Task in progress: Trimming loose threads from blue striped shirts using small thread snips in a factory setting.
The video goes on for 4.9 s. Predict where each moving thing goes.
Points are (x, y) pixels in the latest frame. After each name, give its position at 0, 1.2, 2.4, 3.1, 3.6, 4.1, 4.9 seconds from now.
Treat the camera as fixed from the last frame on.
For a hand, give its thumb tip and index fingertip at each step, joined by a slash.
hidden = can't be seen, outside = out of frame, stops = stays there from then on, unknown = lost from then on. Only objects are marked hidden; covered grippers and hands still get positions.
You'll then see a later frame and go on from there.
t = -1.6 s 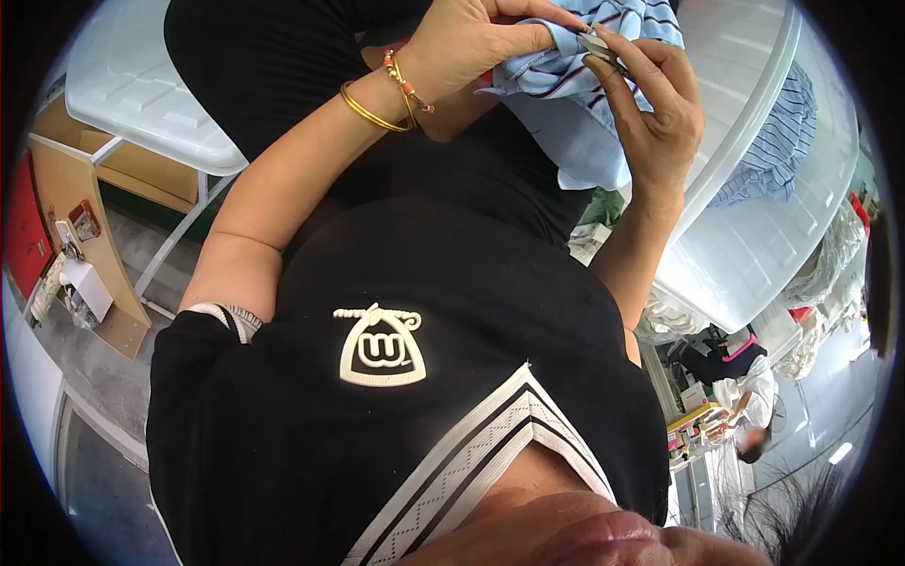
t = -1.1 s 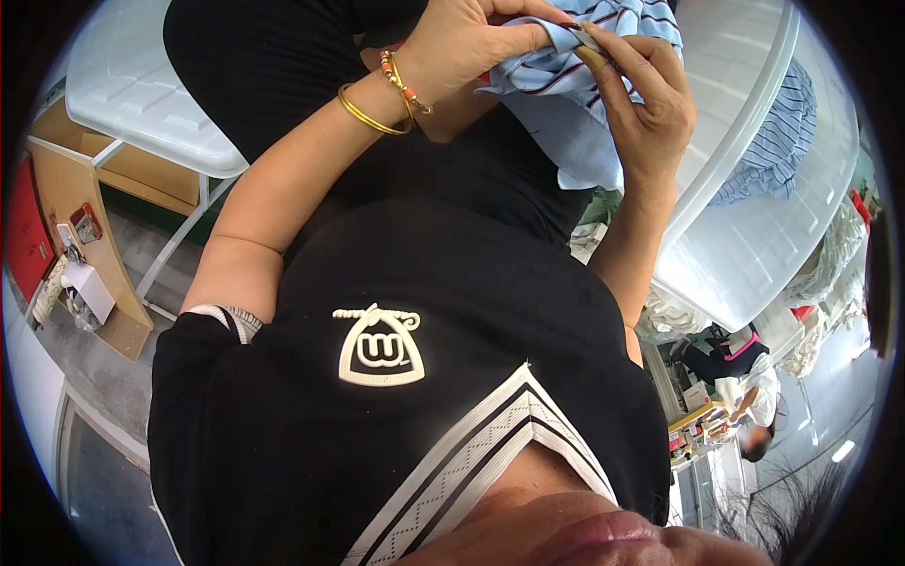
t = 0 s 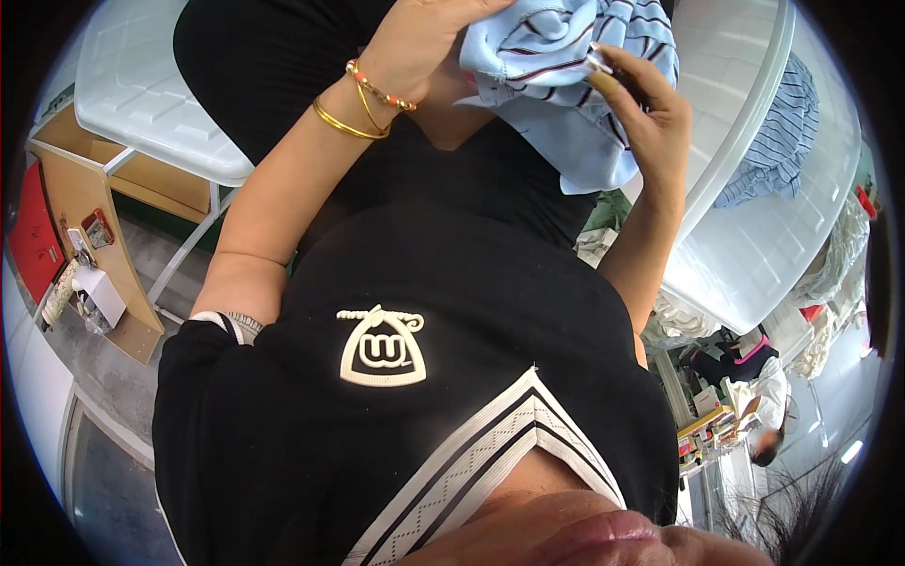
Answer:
small metal thread snips: (605, 65) (594, 52) (557, 84) (568, 83) (742, 162) (787, 217) (824, 287)
blue striped shirt: (573, 82) (574, 94) (582, 80) (585, 71) (629, 74) (643, 71) (693, 121)
left hand: outside (536, 24)/outside (516, 85)/(532, 72) (522, 87)/(535, 76) outside/(614, 4) (583, 9)/(573, 5) (668, 96)/(667, 98)
right hand: (591, 79)/(597, 51) (567, 55)/(572, 21) (546, 93)/(548, 60) (561, 88)/(559, 62) (694, 131)/(704, 105) (748, 191)/(768, 161) (818, 257)/(819, 228)

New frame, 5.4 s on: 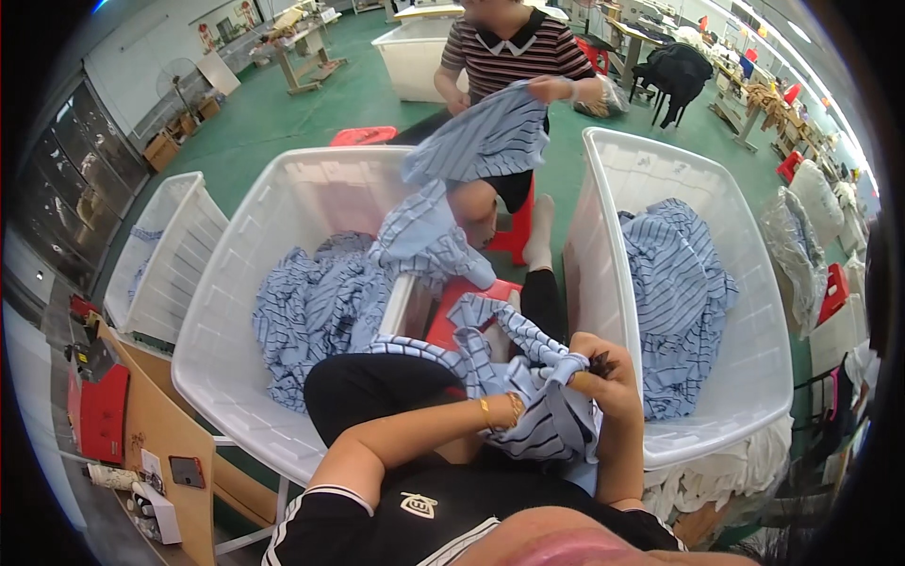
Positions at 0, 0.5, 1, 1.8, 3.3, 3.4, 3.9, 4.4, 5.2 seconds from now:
small metal thread snips: (601, 365) (579, 394) (608, 373) (512, 347) (510, 390) (512, 390) (518, 390) stops
blue striped shirt: (530, 389) (520, 391) (529, 407) (462, 317) (439, 253) stops
left hand: (563, 401)/(578, 411) (570, 428)/(579, 435) (553, 431)/(562, 435) (423, 316)/(407, 306) (438, 257)/(441, 254) (380, 243)/(382, 241) (335, 376)/(338, 371) (382, 373)/(374, 368) (392, 394)/(369, 376)
right hand: (570, 378)/(570, 374) (551, 421)/(546, 411) (576, 404)/(569, 387) (484, 360)/(487, 327) (506, 387)/(513, 383) stops

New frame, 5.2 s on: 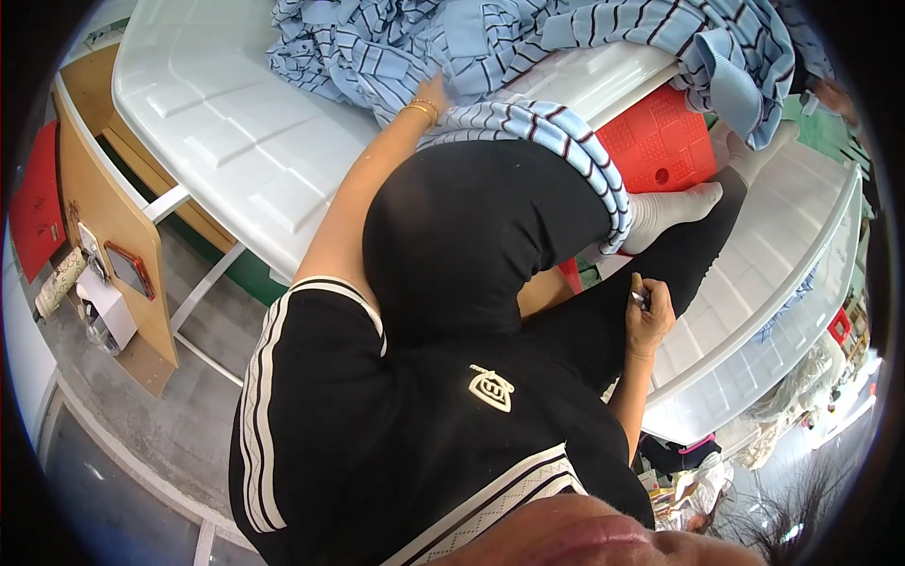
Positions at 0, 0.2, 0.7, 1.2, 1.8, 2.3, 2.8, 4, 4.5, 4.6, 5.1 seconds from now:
small metal thread snips: (641, 299) (640, 299) (637, 309) (634, 308) (631, 296) (645, 297) (703, 333) (705, 320) (702, 312) (701, 310) (697, 298)
blue striped shirt: (474, 50) (474, 50) (474, 50) (473, 33) (465, 35) (547, 35) (656, 133) (634, 159) stops
blue striped shirt: hidden hidden hidden hidden hidden hidden hidden (479, 44) (461, 34) (455, 25) outside
left hand: (458, 109)/(436, 67) (467, 104)/(430, 64) (474, 76)/(436, 34) (475, 62)/(430, 32) (459, 86)/(452, 89) (615, 110)/(609, 71) (670, 355)/(671, 319) (482, 94)/(443, 54) (436, 65)/(430, 62) (429, 40)/(426, 33) unknown
right hand: (634, 278)/(643, 287) (633, 279)/(643, 287) (632, 288)/(642, 297) (630, 288)/(642, 297) (630, 282)/(640, 290) (644, 280)/(649, 288) (707, 314)/(698, 315) (702, 299)/(693, 300) (698, 290)/(691, 291) (698, 290)/(690, 290) (695, 279)/(688, 279)

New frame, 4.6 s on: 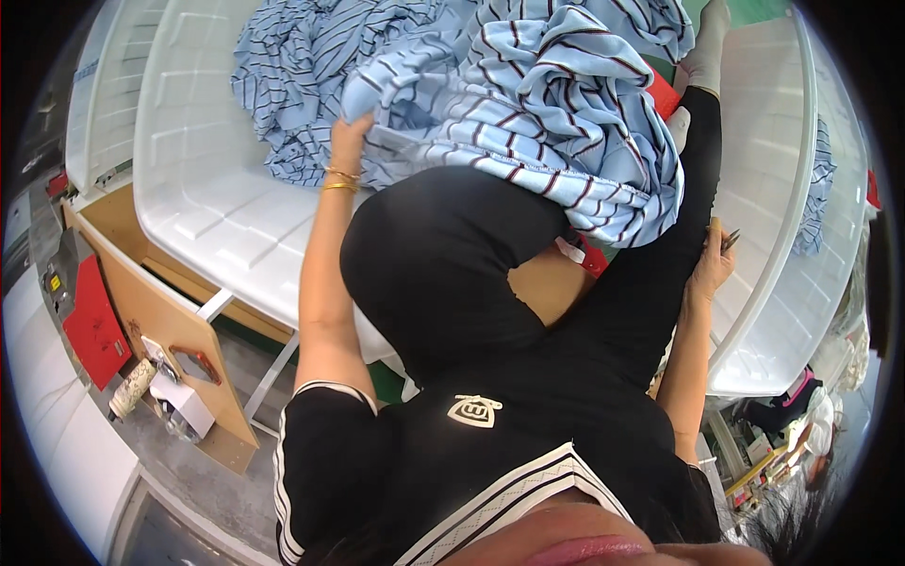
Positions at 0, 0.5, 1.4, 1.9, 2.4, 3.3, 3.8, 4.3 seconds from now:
small metal thread snips: (730, 241) (721, 230) (716, 226) (714, 229) (717, 230) (722, 232) (726, 177) (743, 143)
blue striped shirt: (651, 23) (651, 23) (651, 23) (651, 23) (651, 23) (591, 2) (569, 4) (651, 66)
blue striped shirt: (396, 88) (326, 56) (253, 142) (504, 307) (636, 275) (521, 183) stops
right hand: (717, 221)/(711, 225) (709, 212)/(703, 215) (703, 211)/(700, 214) (703, 211)/(698, 215) (702, 222)/(690, 220) (714, 224)/(706, 222) (706, 174)/(727, 135) (720, 140)/(710, 121)

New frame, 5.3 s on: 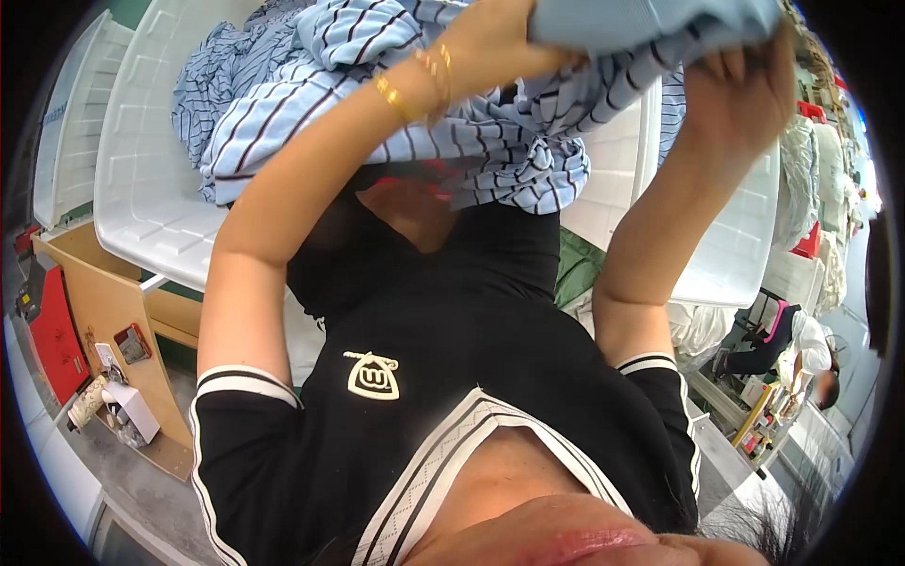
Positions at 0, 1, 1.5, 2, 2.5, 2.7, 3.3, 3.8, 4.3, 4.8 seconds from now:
small metal thread snips: hidden hidden (510, 35) (520, 59) (526, 77) (522, 83) (517, 85) (516, 85) (561, 80) (577, 144)
blue striped shirt: (636, 42) outside (373, 13) (415, 13) outside outside outside outside hidden hidden
blue striped shirt: (339, 113) (339, 113) (339, 113) (339, 113) (339, 113) (339, 113) (339, 113) (339, 113) (339, 113) (408, 120)
left hand: (578, 46)/outside outside (239, 31)/outside (383, 26)/outside outside unknown

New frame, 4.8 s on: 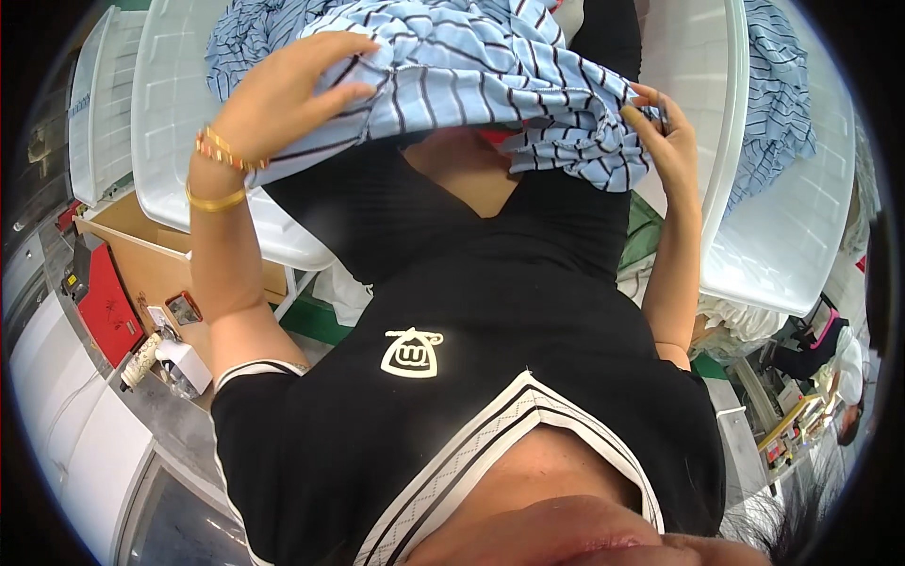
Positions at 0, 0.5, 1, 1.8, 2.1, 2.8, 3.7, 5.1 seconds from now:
small metal thread snips: (659, 119) hidden hidden (574, 97) (579, 103) (564, 107) (557, 98) (542, 126)
blue striped shirt: (467, 74) (477, 31) outside (511, 67) (542, 68) (514, 89) (519, 85) (530, 100)
left hand: (359, 82)/(371, 42) (206, 74)/(202, 48) unknown
right hand: (627, 111)/(633, 92) (749, 125)/(745, 101) unknown

